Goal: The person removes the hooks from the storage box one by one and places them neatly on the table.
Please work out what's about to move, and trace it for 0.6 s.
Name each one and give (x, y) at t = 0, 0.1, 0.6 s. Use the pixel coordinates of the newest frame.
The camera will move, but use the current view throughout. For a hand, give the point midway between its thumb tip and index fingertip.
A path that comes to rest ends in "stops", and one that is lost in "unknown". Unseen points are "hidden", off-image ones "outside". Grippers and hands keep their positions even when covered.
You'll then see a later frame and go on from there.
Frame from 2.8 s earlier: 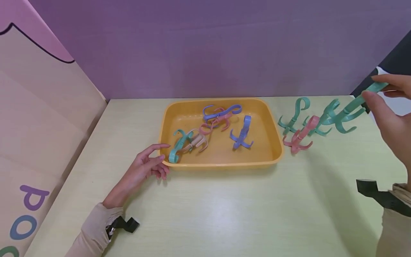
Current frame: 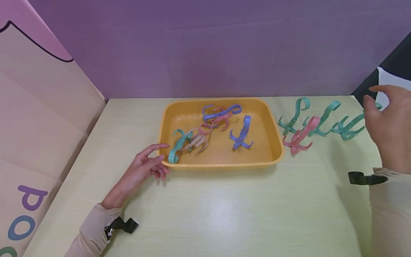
right hand: (376, 92) (371, 90) (345, 92)

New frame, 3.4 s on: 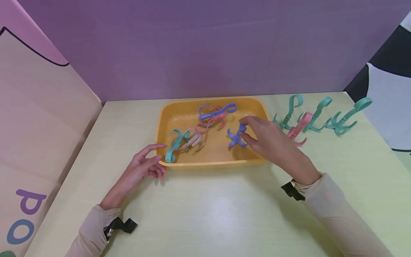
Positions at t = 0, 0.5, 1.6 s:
blue plastic multi-prong hook: (239, 134) (242, 132) (267, 116)
right hand: (247, 130) (250, 126) (277, 111)

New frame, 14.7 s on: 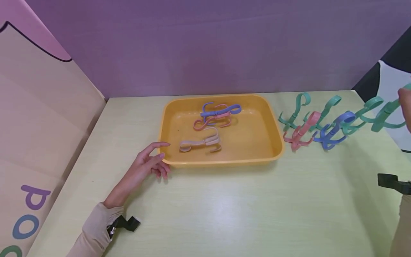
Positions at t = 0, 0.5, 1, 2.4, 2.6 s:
green plastic multi-prong hook: hidden hidden (382, 128) (373, 138) (373, 138)

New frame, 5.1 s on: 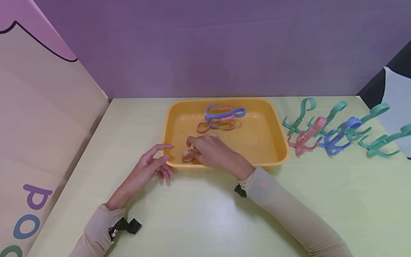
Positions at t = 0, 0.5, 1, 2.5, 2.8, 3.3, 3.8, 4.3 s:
beige plastic multi-prong hook: (193, 153) (196, 154) (198, 140) (209, 144) (210, 145) (207, 146) (210, 140) (219, 136)
right hand: (198, 151) (199, 151) (205, 141) (213, 139) (213, 140) (209, 139) (211, 134) (225, 126)

